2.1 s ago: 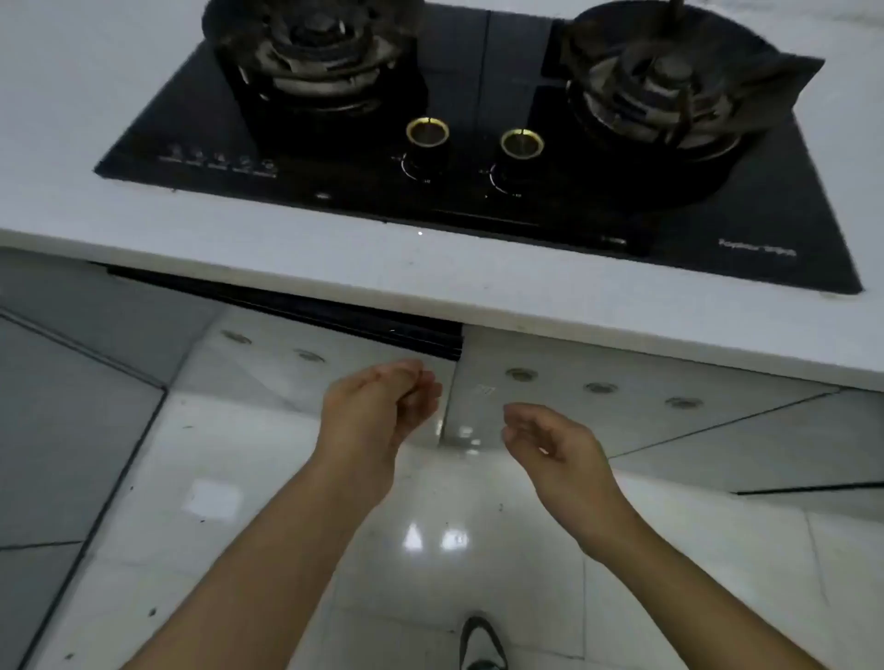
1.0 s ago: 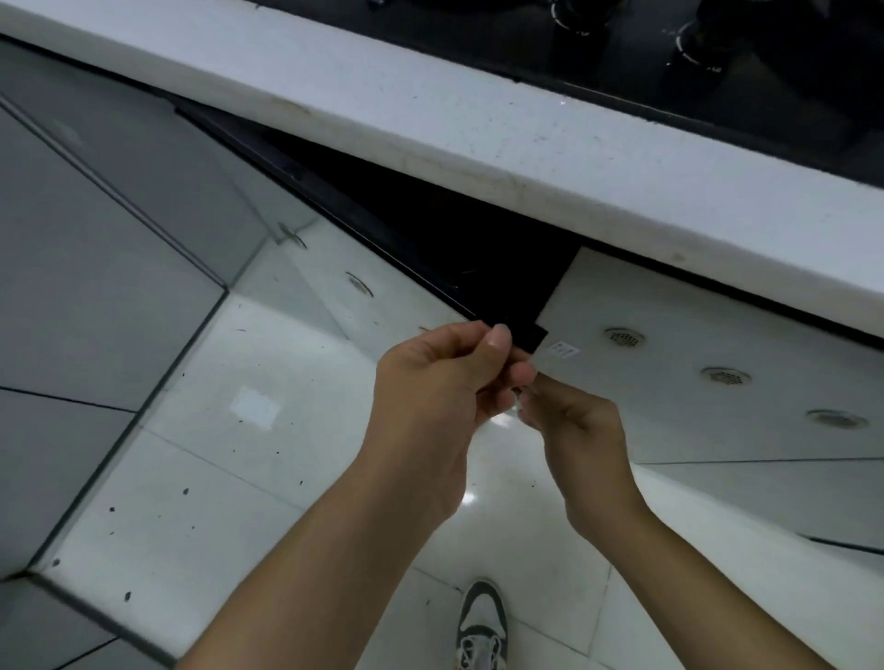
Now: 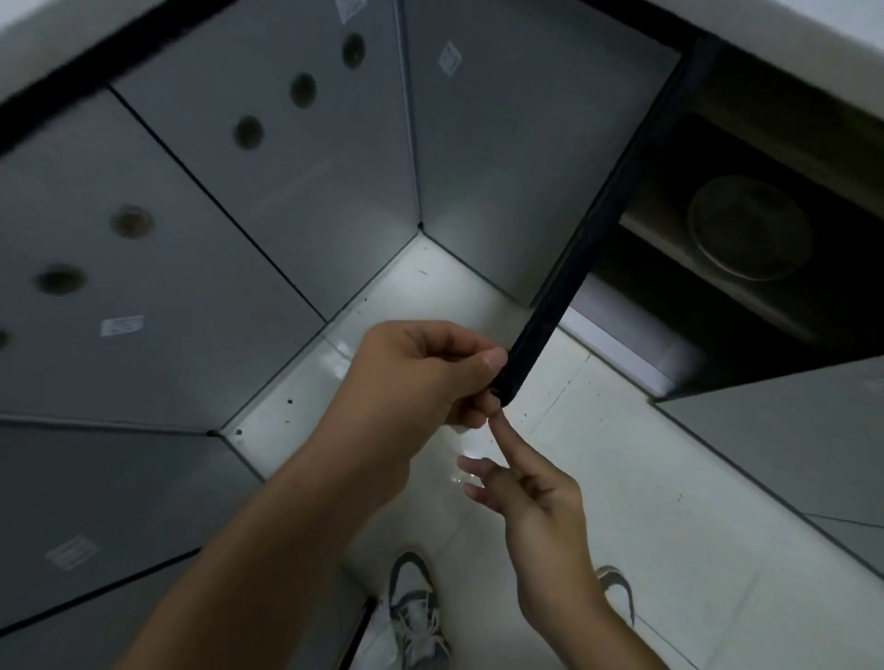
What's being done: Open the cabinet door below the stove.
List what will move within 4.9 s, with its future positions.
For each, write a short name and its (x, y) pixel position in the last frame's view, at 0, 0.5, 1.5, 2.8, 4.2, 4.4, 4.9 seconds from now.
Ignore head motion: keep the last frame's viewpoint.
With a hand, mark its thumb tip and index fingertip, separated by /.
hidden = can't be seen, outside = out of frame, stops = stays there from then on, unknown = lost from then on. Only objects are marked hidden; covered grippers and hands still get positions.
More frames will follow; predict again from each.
grey cabinet door with black trim: (594, 235) (408, 301) stops
grey cabinet door with black trim: (801, 442) (801, 442) (801, 442) outside outside outside outside
left hand: (494, 361)/(504, 363) (444, 274)/(462, 274) outside outside outside outside outside
right hand: (486, 467)/(488, 411) (503, 440)/(502, 401) outside outside outside unknown

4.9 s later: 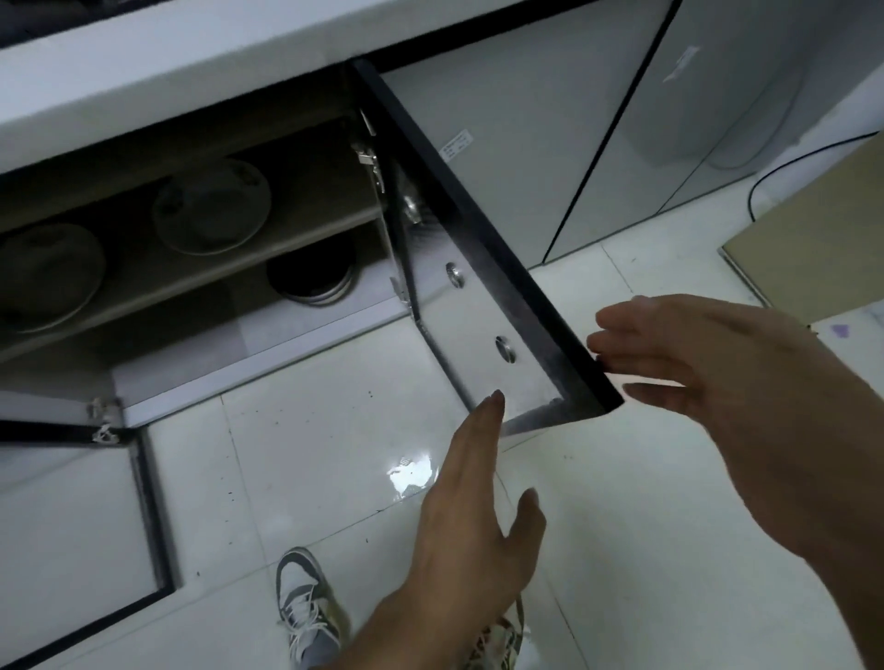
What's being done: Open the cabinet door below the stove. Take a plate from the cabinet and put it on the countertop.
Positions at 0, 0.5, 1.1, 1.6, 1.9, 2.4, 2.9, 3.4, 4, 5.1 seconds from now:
white floral plate: (211, 206) (211, 206) (211, 206) (211, 206) (211, 206) (212, 213) (212, 222) (180, 249) (115, 361) hidden
left hand: (531, 489)/(501, 387) (217, 417)/(183, 344) (62, 335)/(58, 312) (138, 282)/(146, 287) (140, 255)/(148, 253) (159, 236)/(162, 234) (171, 249)/(162, 246) (131, 291)/(127, 289) (42, 430)/(35, 429) unknown
right hand: (621, 316)/(595, 330) (194, 211)/(213, 225) (196, 270)/(183, 269) (277, 238)/(280, 239) (281, 207)/(272, 212) (268, 197)/(261, 205) (274, 207)/(263, 214) (248, 233)/(241, 232) (222, 325)/(199, 331) unknown

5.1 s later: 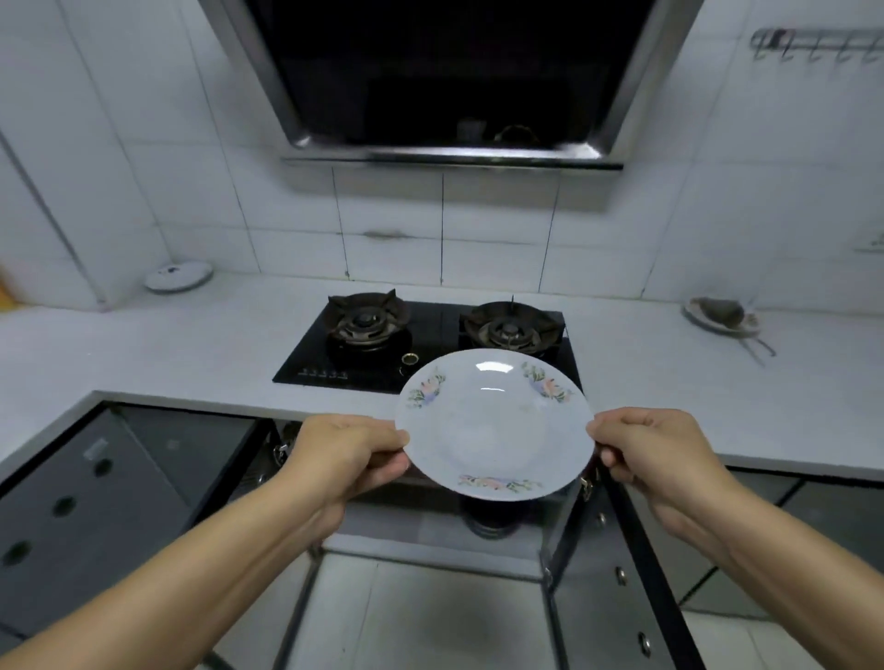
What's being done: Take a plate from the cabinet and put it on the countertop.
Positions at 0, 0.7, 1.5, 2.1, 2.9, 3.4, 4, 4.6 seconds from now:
white floral plate: (495, 423) (741, 381) outside outside outside outside outside (834, 323)
left hand: (407, 438)/(408, 438) (560, 383)/(552, 380) (878, 462)/(876, 462) outside outside outside (851, 334)/(858, 329) (798, 330)/(799, 327)
right hand: (588, 430)/(580, 432) outside outside outside outside outside outside (874, 334)/(874, 328)

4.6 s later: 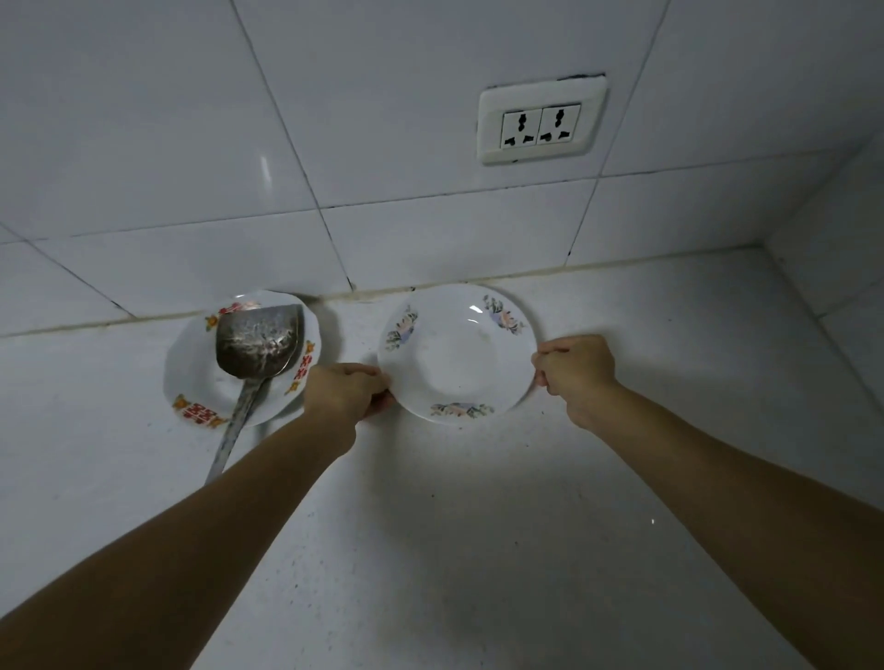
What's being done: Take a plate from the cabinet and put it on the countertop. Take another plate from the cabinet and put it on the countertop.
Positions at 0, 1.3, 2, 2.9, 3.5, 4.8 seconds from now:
left hand: (383, 382)/(379, 379) (323, 613)/(288, 499) unknown
right hand: (537, 364)/(529, 361) (472, 550)/(447, 459) unknown

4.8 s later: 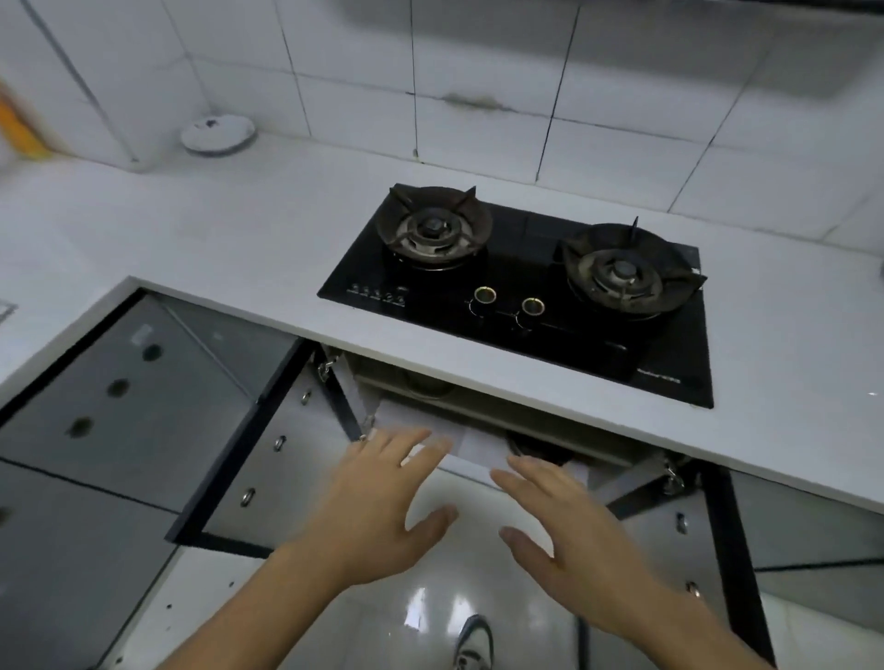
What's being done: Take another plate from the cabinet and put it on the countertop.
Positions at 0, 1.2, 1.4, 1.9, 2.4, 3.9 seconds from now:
white floral plate: (430, 383) (430, 383) (427, 377) (429, 376) (421, 393) (398, 512)
left hand: (455, 503)/(447, 440) (396, 368)/(395, 365) (394, 366)/(394, 368) (393, 372)/(394, 366) (383, 395)/(382, 393) (277, 490)/(279, 501)
right hand: (501, 529)/(489, 468) (470, 378)/(465, 383) (466, 376)/(463, 381) (464, 379)/(462, 383) (458, 396)/(457, 399) (523, 523)/(511, 530)

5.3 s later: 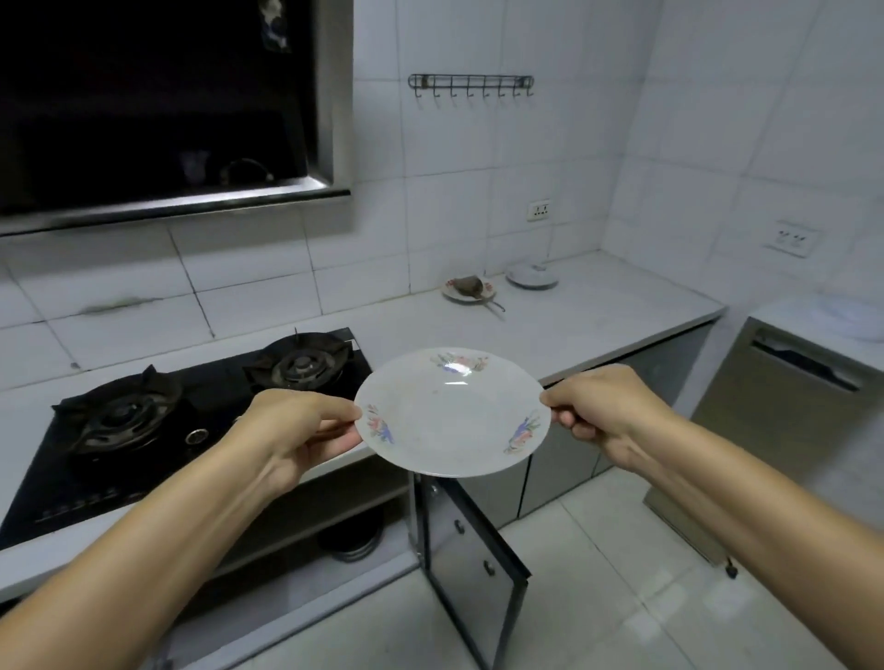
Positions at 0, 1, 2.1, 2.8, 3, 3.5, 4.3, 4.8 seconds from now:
white floral plate: (452, 412) (634, 305) (582, 246) (551, 253) (543, 262) (531, 268) stops
left hand: (358, 418)/(357, 413) (578, 307)/(579, 306) (551, 251)/(550, 251) (526, 261)/(524, 261) (520, 270)/(518, 270) (509, 277)/(509, 275) stops
right hand: (545, 407)/(545, 405) (690, 306)/(687, 311) (612, 245)/(614, 242) (578, 249)/(577, 251) (568, 256)/(568, 260) (553, 264)/(554, 261) stops

